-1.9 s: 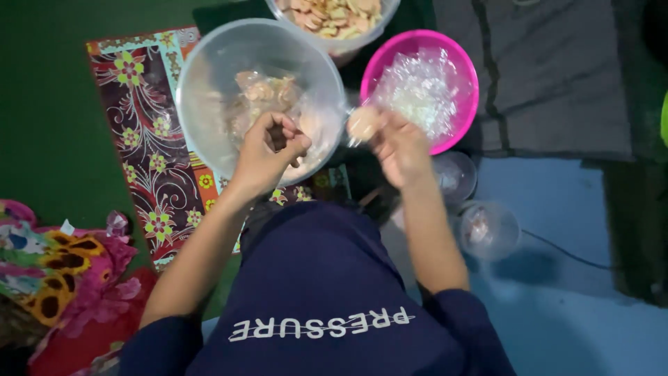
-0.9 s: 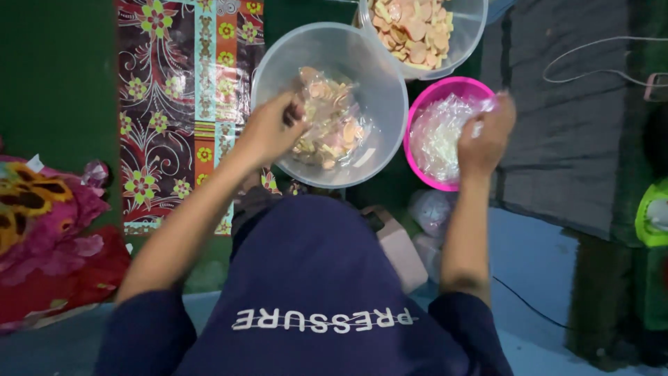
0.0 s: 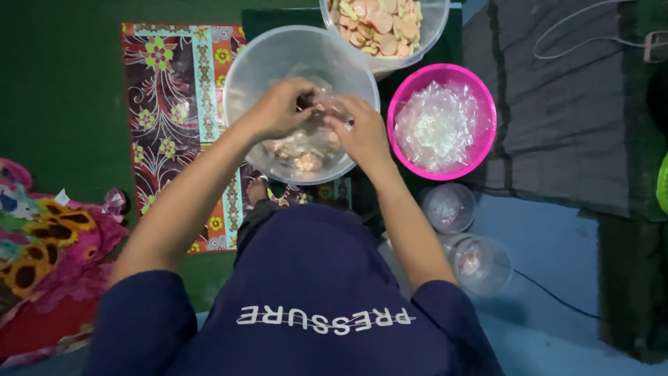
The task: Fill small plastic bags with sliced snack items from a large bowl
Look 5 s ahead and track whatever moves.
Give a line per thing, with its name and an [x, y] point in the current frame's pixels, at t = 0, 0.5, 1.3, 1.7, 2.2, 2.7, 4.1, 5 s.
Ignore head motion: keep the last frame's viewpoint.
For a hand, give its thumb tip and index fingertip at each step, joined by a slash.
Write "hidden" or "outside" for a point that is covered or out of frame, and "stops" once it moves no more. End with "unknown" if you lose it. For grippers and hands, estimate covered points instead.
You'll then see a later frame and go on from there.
small clear plastic snack bag: [325, 108] [311, 100] [302, 124] [303, 133] [312, 117] [370, 122] [475, 17] hidden
small clear plastic snack bag: hidden hidden hidden hidden hidden [370, 172] [457, 66] [413, 156]
left hand: [314, 116]/[314, 109] [293, 116]/[287, 107] [280, 125]/[278, 111] [307, 150]/[302, 126] [294, 112]/[290, 104] [331, 130]/[328, 106] [286, 145]/[283, 137] [368, 178]/[363, 152]
right hand: [321, 121]/[328, 99] [345, 84]/[336, 93] [344, 128]/[343, 110] [303, 141]/[305, 135] [327, 125]/[334, 112] [381, 135]/[380, 137] [489, 28]/[492, 25] [434, 155]/[444, 126]

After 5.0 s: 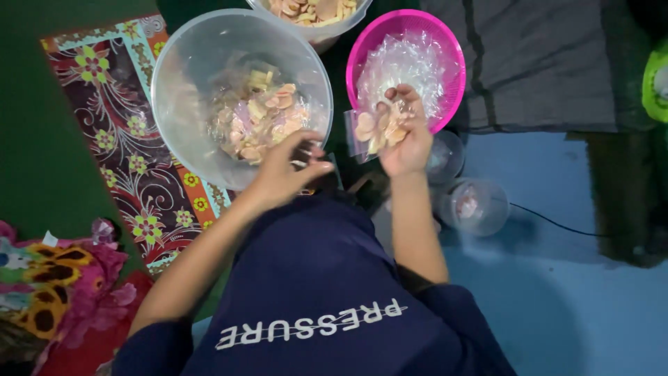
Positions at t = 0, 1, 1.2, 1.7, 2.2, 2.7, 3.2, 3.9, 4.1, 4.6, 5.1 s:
small clear plastic snack bag: [376, 129] [350, 149] [286, 145] [256, 148] [241, 149] [231, 135] [263, 126] outside outside [402, 4] hidden
small clear plastic snack bag: hidden hidden hidden hidden hidden hidden hidden hidden hidden [414, 61] [380, 84]
left hand: [331, 168]/[321, 140] [263, 127]/[260, 131] [278, 144]/[269, 144] [256, 158]/[243, 142] [227, 138]/[225, 138] [225, 142]/[220, 141] [241, 127]/[227, 103] [222, 148]/[211, 147] [215, 152]/[205, 149] [229, 152]/[221, 144] [269, 156]/[261, 149]
right hand: [398, 124]/[402, 88] [354, 136]/[358, 126] [277, 139]/[283, 114] [270, 124]/[263, 128] [256, 139]/[259, 131] [246, 145]/[251, 147] [281, 118]/[284, 123] outside outside [423, 21]/[421, 30] [399, 96]/[420, 75]

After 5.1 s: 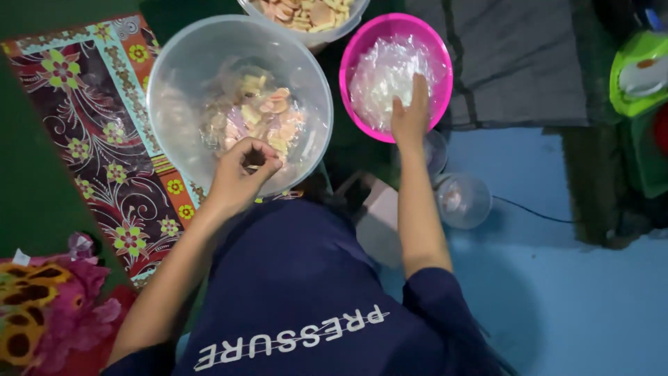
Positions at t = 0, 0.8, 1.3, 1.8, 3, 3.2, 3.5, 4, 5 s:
small clear plastic snack bag: [384, 87] [324, 134] [259, 117] [246, 156] [255, 138] [263, 134] [276, 136] [322, 10] [419, 77]
left hand: [281, 160]/[272, 153] [311, 134]/[305, 127] [229, 119]/[221, 114] [237, 146]/[237, 145] [230, 145]/[225, 146] [235, 138]/[240, 129] [242, 139]/[254, 130] [243, 135]/[252, 125] [230, 162]/[231, 152]
right hand: [396, 98]/[416, 77] [321, 119]/[321, 98] [282, 129]/[281, 121] [242, 148]/[242, 143] [278, 132]/[276, 123] [285, 127]/[285, 117] [297, 129]/[298, 123] [353, 3]/outside [424, 66]/[421, 71]

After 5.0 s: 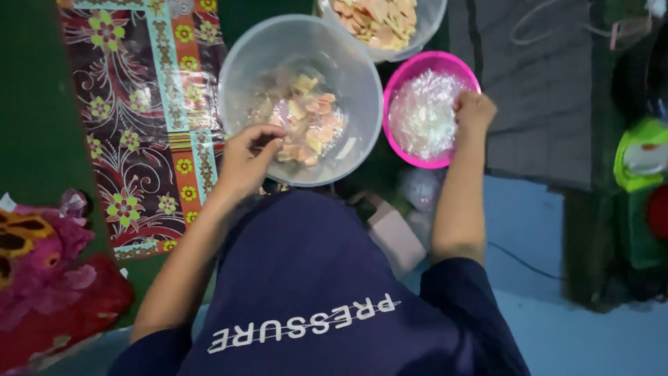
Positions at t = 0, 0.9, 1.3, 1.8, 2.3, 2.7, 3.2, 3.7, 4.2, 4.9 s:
small clear plastic snack bag: hidden [421, 144] [414, 153] [390, 175] [388, 181] [375, 175] [382, 191] [394, 175] [444, 40] outside
left hand: [280, 141]/[284, 132] [392, 166]/[391, 147] [409, 173]/[411, 156] [373, 176]/[370, 174] [375, 188]/[374, 183] [378, 191]/[376, 188] [376, 187]/[375, 182] [381, 181]/[381, 168] [344, 165]/[336, 156] [274, 163]/[265, 165]
right hand: [462, 98]/[458, 102] [427, 143]/[426, 117] [418, 153]/[423, 129] [388, 180]/[400, 146] [375, 193]/[388, 153] [378, 182]/[384, 173] [386, 194]/[390, 196] [398, 173]/[398, 166] [452, 47]/[460, 41] outside

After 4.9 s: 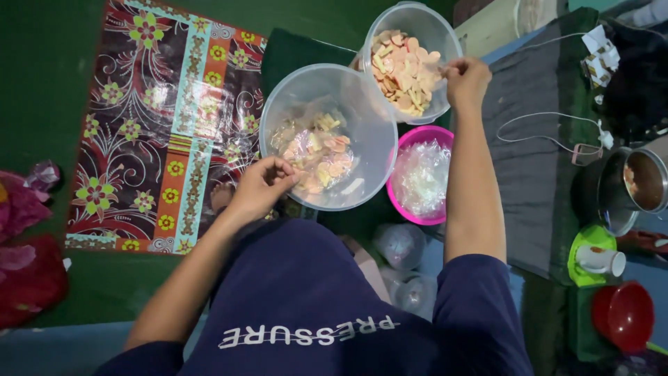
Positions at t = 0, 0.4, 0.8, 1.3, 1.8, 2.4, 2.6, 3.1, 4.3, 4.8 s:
small clear plastic snack bag: [428, 77] [438, 86] [490, 128] [437, 173] hidden hidden hidden hidden hidden hidden
small clear plastic snack bag: hidden hidden hidden hidden [362, 135] [343, 147] [322, 135] [328, 140] [321, 160] [322, 159]
left hand: [298, 177]/[290, 177] [297, 171]/[291, 169] [304, 163]/[299, 161] [309, 131]/[317, 129] [363, 132]/[358, 132] [333, 133]/[330, 131] [299, 116]/[299, 117] [311, 118]/[307, 118] [324, 160]/[320, 160] [311, 150]/[313, 145]
right hand: [454, 69]/[448, 69] [447, 75]/[455, 83] [488, 148]/[501, 131] [429, 195]/[436, 170] [427, 213]/[432, 205] [361, 149]/[367, 148] [367, 152]/[382, 139] [355, 145]/[358, 150] [318, 158]/[327, 152] [329, 160]/[328, 161]

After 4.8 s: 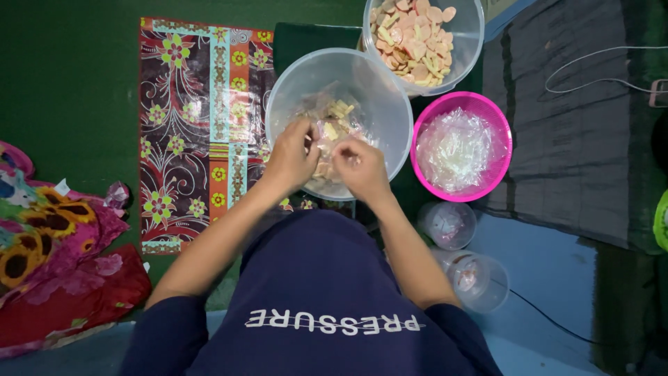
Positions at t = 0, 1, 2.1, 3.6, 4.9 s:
small clear plastic snack bag: [326, 153] [432, 42] [463, 62] hidden hidden
small clear plastic snack bag: hidden hidden hidden [361, 156] [345, 145]
left hand: [314, 144]/[314, 140] [317, 151]/[310, 146] [316, 158]/[311, 154] [353, 153]/[352, 146] [332, 147]/[327, 143]
right hand: [332, 152]/[331, 153] [448, 33]/[451, 31] [474, 55]/[475, 55] [368, 161]/[375, 149] [356, 155]/[358, 143]

